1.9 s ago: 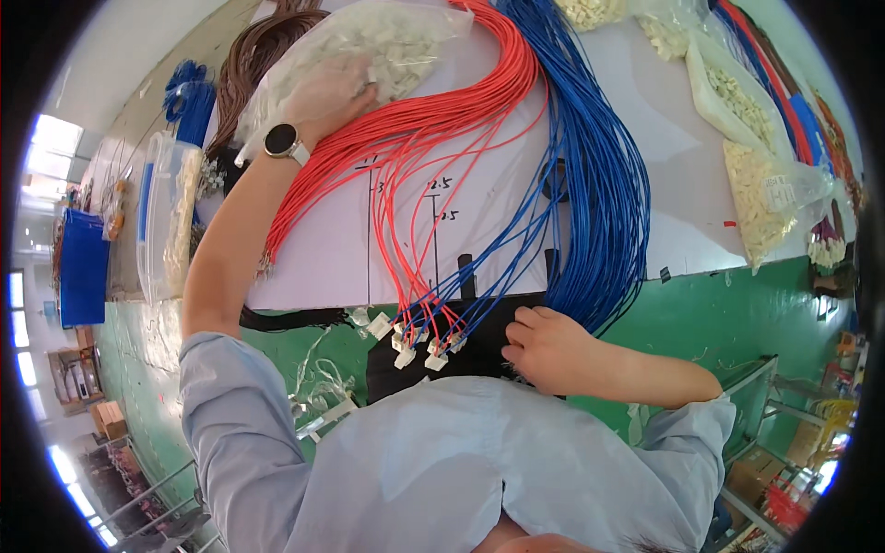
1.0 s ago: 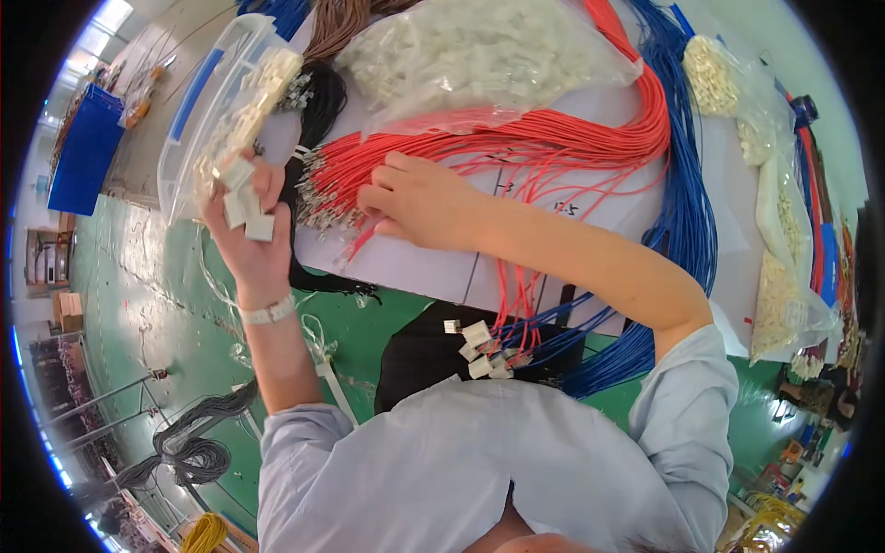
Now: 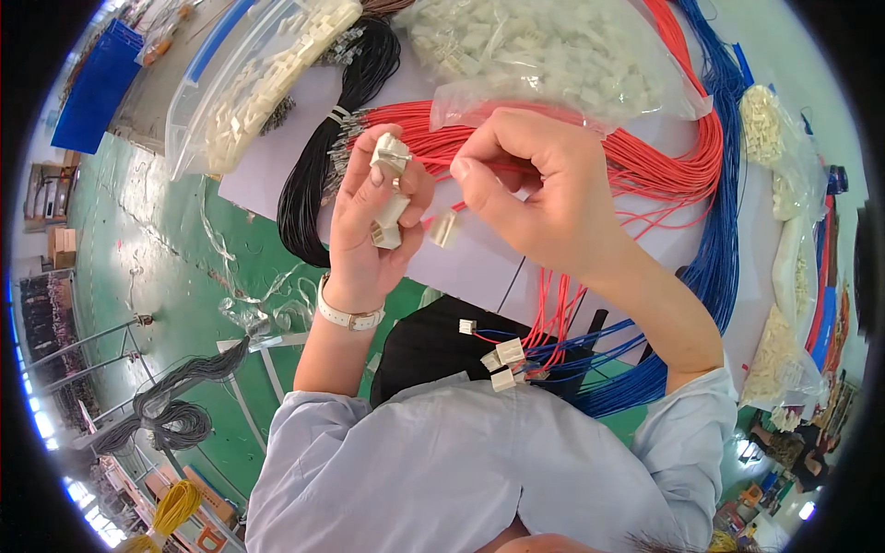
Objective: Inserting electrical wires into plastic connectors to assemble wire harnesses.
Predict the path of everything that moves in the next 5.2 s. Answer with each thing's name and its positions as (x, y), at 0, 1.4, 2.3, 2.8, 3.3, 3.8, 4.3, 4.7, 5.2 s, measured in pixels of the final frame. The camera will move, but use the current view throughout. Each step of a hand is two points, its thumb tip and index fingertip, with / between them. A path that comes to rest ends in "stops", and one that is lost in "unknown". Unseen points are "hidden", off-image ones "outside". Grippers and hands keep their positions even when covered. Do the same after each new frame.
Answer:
handful of white connectors: (389, 191) (452, 179) hidden hidden hidden hidden hidden hidden hidden
white plastic connector: hidden hidden (459, 251) (466, 250) (476, 253) (426, 268) (375, 215) hidden hidden
white plastic connector: hidden hidden (445, 202) (445, 202) (445, 202) (445, 202) (445, 202) (454, 211) (468, 225)
red wire: hidden (462, 221) (507, 256) (497, 267) (493, 264) (459, 270) (430, 228) (448, 240) (480, 249)
red wire: hidden hidden (420, 208) (420, 208) (420, 208) (420, 208) (448, 244) (476, 280) (524, 248)
left hand: (371, 168)/(395, 126) (444, 227)/(439, 170) (453, 255)/(448, 238) (460, 252)/(454, 242) (465, 259)/(473, 245) (426, 267)/(419, 261) (424, 203)/(413, 197) (455, 191)/(441, 197) (453, 223)/(481, 212)
right hand: (466, 166)/(463, 164) (519, 194)/(516, 189) (518, 264)/(519, 260) (508, 273)/(517, 268) (507, 277)/(514, 271) (485, 283)/(501, 262) (426, 294)/(425, 281) (489, 289)/(487, 273) (528, 257)/(535, 256)

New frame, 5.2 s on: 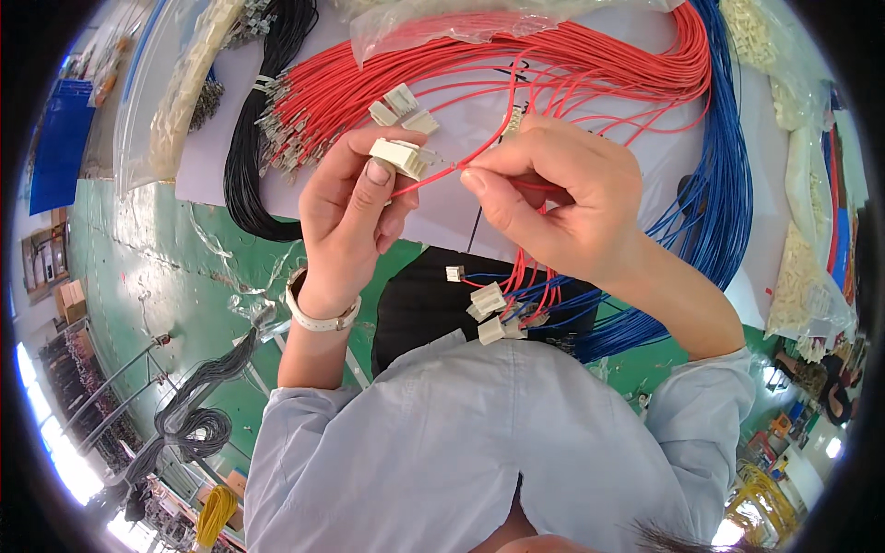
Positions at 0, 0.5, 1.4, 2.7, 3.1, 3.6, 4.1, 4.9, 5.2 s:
white plastic connector: (398, 156) (406, 167) (388, 240) (366, 258) hidden hidden hidden hidden hidden
white plastic connector: (420, 124) (420, 124) (419, 127) (372, 231) (392, 228) (399, 231) (436, 254) (533, 297) (552, 309)
red wire: (422, 182) (437, 196) (452, 240) hidden hidden hidden hidden hidden hidden
red wire: (460, 166) (465, 166) (451, 235) (403, 257) (423, 262) (429, 254) hidden hidden hidden
red wire: hidden hidden (352, 164) (410, 226) (426, 232) (438, 231) (488, 248) (575, 299) (583, 310)
blue wire: hidden hidden hidden hidden hidden hidden hidden (585, 373) (605, 336)
left hand: (380, 158)/(416, 140) (402, 174)/(411, 146) (423, 238)/(400, 223) (329, 233)/(388, 194) (364, 230)/(413, 187) (400, 232)/(418, 191) (456, 252)/(459, 200) (544, 323)/(560, 265) (555, 330)/(577, 271)
right hand: (477, 180)/(485, 176) (483, 174)/(487, 170) (428, 147)/(417, 124) (429, 226)/(429, 213) (453, 233)/(446, 215) (459, 236)/(461, 219) (505, 244)/(520, 222) (603, 368)/(608, 365) (613, 345)/(620, 340)

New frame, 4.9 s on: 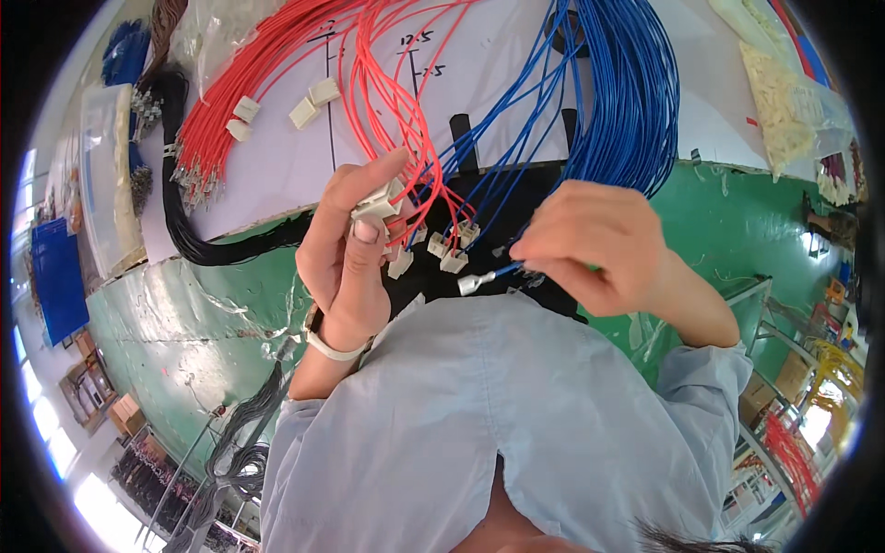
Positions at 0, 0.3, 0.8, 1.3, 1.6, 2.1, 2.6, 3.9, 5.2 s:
white plastic connector: (378, 203) (400, 205) (395, 197) (400, 198) (407, 205) (420, 200) (427, 194) (465, 250) hidden
red wire: (412, 182) (422, 189) (430, 178) (425, 178) (438, 186) (452, 184) (461, 181) (470, 212) hidden
blue wire: (506, 270) (472, 208) (459, 189) (470, 187) (469, 185) (482, 183) (457, 199) (510, 241) hidden
left hand: (369, 219)/(392, 159) (378, 220)/(406, 156) (374, 204)/(417, 158) (372, 213)/(414, 154) (401, 223)/(415, 152) (412, 216)/(432, 153) (416, 196)/(442, 139) (299, 215)/(317, 198) (384, 201)/(402, 191)
right hand: (534, 258)/(527, 250) (490, 214)/(500, 207) (485, 192)/(494, 173) (487, 180)/(510, 174) (484, 183)/(515, 194) (494, 173)/(536, 213) (471, 206)/(497, 224) (555, 217)/(555, 202) (530, 245)/(520, 230)

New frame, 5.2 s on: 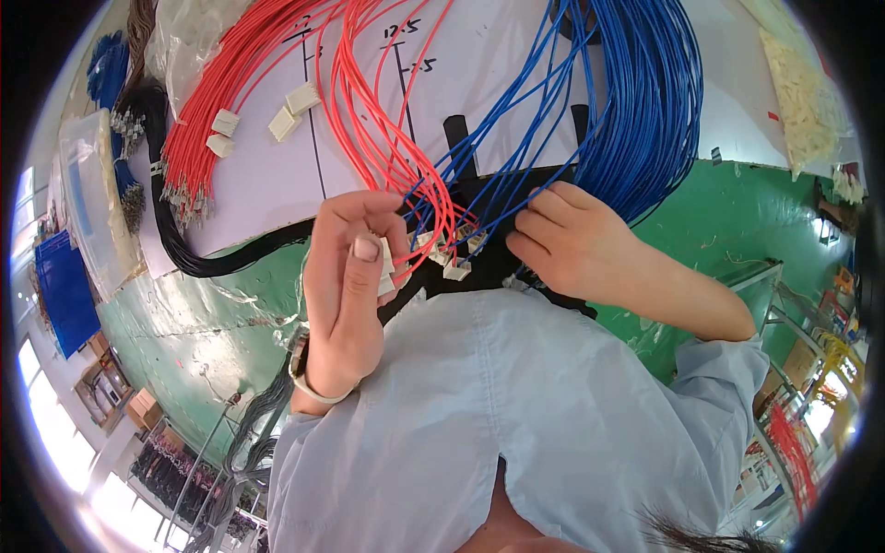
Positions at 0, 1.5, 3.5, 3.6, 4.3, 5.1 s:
white plastic connector: hidden hidden (296, 235) (290, 234) (436, 231) (423, 230)
white plastic connector: (383, 267) (353, 223) (449, 263) (449, 263) hidden hidden
red wire: hidden hidden (335, 234) (330, 234) (480, 222) (475, 159)
red wire: (412, 257) (394, 232) hidden hidden hidden hidden
blue wire: hidden (399, 210) (491, 222) (491, 222) hidden hidden
blue wire: hidden hidden hidden hidden (530, 270) (466, 223)
left hand: (368, 227)/(391, 207) (340, 235)/(324, 201) (291, 249)/(303, 194) (282, 247)/(297, 193) (436, 249)/(421, 209) (420, 245)/(407, 205)
right hand: (534, 249)/(523, 233) (430, 217)/(452, 193) (544, 239)/(545, 223) (540, 239)/(540, 224) (546, 251)/(539, 249) (492, 206)/(493, 193)

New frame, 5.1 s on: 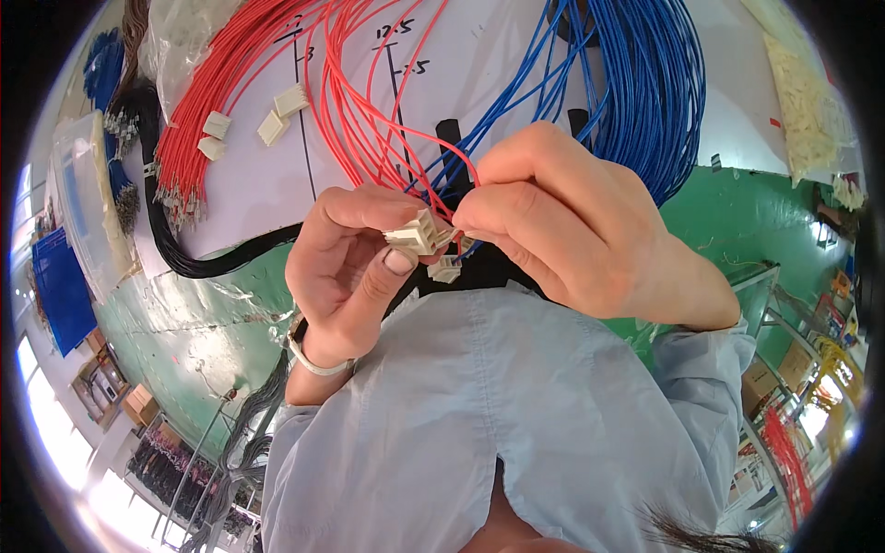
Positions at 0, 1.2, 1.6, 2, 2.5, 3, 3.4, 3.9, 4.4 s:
white plastic connector: (415, 235) (436, 235) (427, 261) stops
white plastic connector: hidden hidden hidden (208, 224) (194, 219) (192, 244) (196, 252) (202, 254) (220, 234)
red wire: (467, 166) (449, 165) hidden hidden hidden hidden hidden hidden hidden
red wire: hidden hidden hidden hidden hidden (231, 159) (208, 155) (252, 198) (275, 204)
left hand: (409, 253)/(397, 213) (415, 252)/(409, 203) (303, 137)/(287, 108) (179, 245)/(207, 202) (175, 214)/(203, 192) (178, 245)/(198, 220) (196, 252)/(207, 225) (189, 259)/(213, 186) (217, 242)/(227, 171)
right hand: (484, 215)/(484, 203) (474, 231)/(473, 213) (411, 233)/(416, 214) (249, 139)/(226, 130) (185, 177)/(164, 166) (201, 155)/(192, 145) (180, 166)/(173, 162) (196, 209)/(177, 206) (221, 212)/(202, 207)

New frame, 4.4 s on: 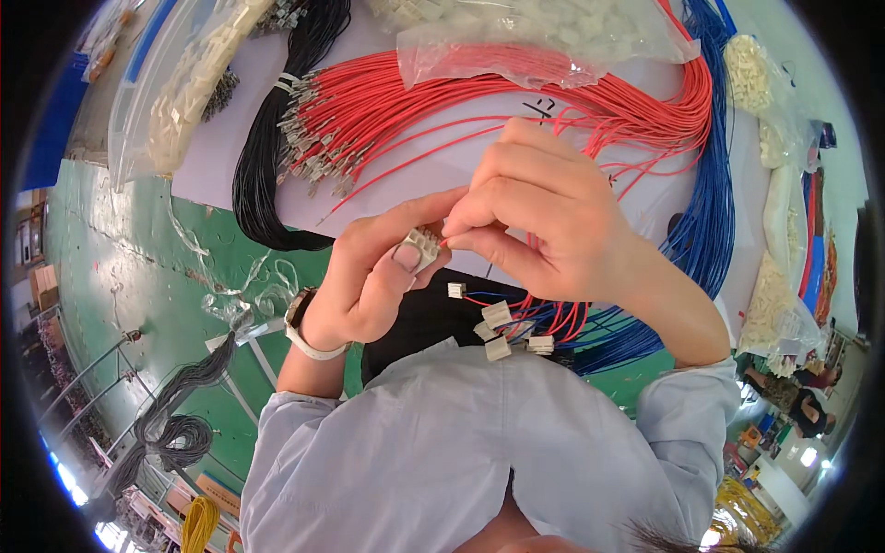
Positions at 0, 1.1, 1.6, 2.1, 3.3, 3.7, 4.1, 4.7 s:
white plastic connector: (419, 249) (437, 300) (437, 300) (437, 300) (437, 300) (437, 300) hidden hidden
white plastic connector: hidden hidden (346, 255) (363, 254) (386, 262) (415, 277) (450, 306) (450, 306)
white plastic connector: hidden (298, 228) (335, 214) (356, 217) (360, 221) (406, 234) (322, 219) (313, 207)
red wire: (445, 241) (456, 277) (456, 277) (456, 277) hidden hidden hidden hidden
red wire: (362, 189) (376, 253) (399, 238) (417, 228) (415, 243) (426, 256) (474, 284) (474, 284)
left hand: (407, 252)/(461, 194) (297, 229)/(301, 166) (297, 195)/(339, 179) (322, 194)/(356, 196) (327, 208)/(352, 196) (354, 226)/(388, 216) (237, 216)/(317, 191) (321, 215)/(325, 175)
right hand: (461, 239)/(466, 228) (416, 237)/(414, 223) (427, 245)/(442, 245) (458, 234)/(473, 239) (442, 257)/(439, 255) (450, 260)/(460, 265) (423, 163)/(416, 148) (420, 184)/(425, 169)

